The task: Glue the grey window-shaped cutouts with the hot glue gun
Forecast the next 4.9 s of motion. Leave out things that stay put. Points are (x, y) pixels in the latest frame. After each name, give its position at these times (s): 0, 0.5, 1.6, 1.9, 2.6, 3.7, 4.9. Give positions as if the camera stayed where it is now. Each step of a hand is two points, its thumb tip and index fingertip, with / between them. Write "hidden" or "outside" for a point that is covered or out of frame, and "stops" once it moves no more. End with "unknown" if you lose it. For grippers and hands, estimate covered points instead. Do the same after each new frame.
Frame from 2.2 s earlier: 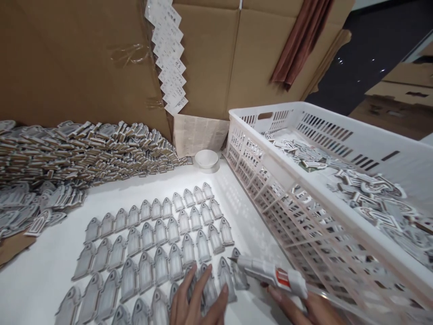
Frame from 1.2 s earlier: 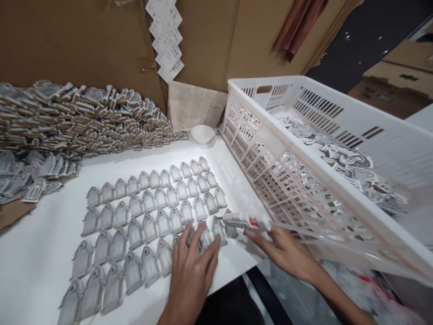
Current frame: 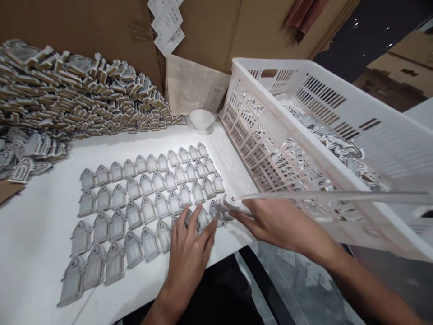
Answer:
white hot glue gun: (230, 206) (247, 215) (229, 215) (227, 215) (218, 208) (225, 227) (239, 187)
left hand: (208, 231)/(217, 220) (210, 229)/(216, 218) (202, 235)/(205, 226) (199, 236)/(203, 221) stops
right hand: (234, 211)/(244, 217) (250, 223)/(267, 240) (229, 222)/(232, 229) (226, 222)/(222, 223) (219, 217)/(238, 222) (226, 236)/(242, 240) (239, 198)/(240, 209)

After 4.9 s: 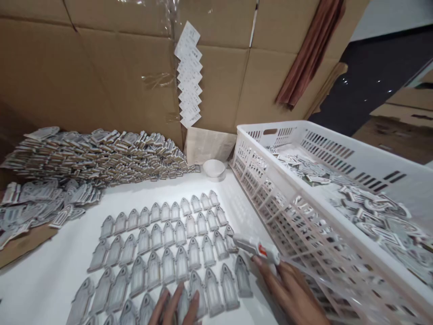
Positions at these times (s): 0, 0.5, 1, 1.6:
white hot glue gun: (258, 247) (248, 278) (239, 294) (249, 293)
right hand: (259, 263)/(262, 279) (250, 299)/(245, 286) (241, 309)/(234, 296) (252, 314)/(241, 303)

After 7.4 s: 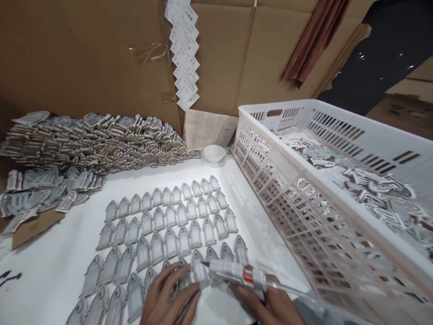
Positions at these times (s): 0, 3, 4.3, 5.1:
white hot glue gun: (239, 274) (250, 262) (229, 263) (209, 258)
right hand: (240, 287)/(237, 278) (247, 274)/(245, 261) (229, 273)/(231, 279) (212, 271)/(229, 273)

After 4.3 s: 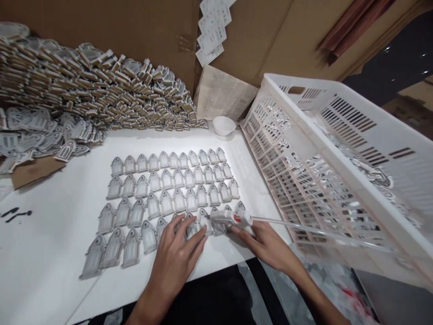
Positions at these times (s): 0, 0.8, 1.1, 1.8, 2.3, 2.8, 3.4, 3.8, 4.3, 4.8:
white hot glue gun: (231, 219) (218, 213) (238, 217) (232, 226) (243, 210) (236, 212) (218, 218) (205, 223) (227, 229) (219, 233)
left hand: (199, 236)/(206, 228) (199, 237)/(206, 230) (198, 238)/(205, 229) (199, 237)/(204, 226) (198, 236)/(204, 226) (182, 246)/(189, 239) (185, 246)/(191, 236) stops
right hand: (233, 225)/(231, 231) (222, 222)/(234, 225) (239, 227)/(246, 233) (235, 236)/(254, 250) (242, 222)/(262, 239) (236, 221)/(236, 237) (218, 227)/(242, 243) (208, 231)/(223, 234) (226, 238)/(252, 255) (222, 244)/(248, 256)

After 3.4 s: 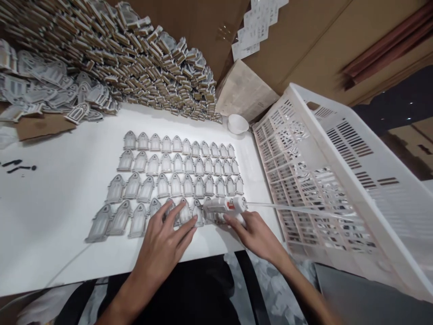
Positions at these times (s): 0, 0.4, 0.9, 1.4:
white hot glue gun: (225, 206) (214, 208) (233, 217) (225, 220)
right hand: (225, 214)/(244, 232) (219, 215)/(229, 221) (233, 225)/(252, 243) (228, 229)/(249, 243)

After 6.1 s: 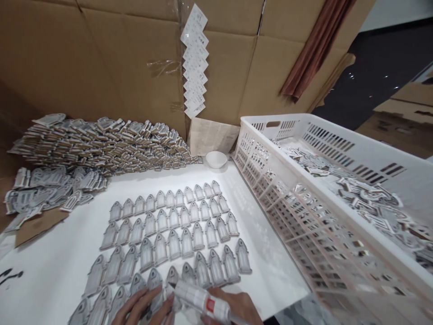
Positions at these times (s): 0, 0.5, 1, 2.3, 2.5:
white hot glue gun: hidden hidden (220, 286) (184, 279) (203, 273)

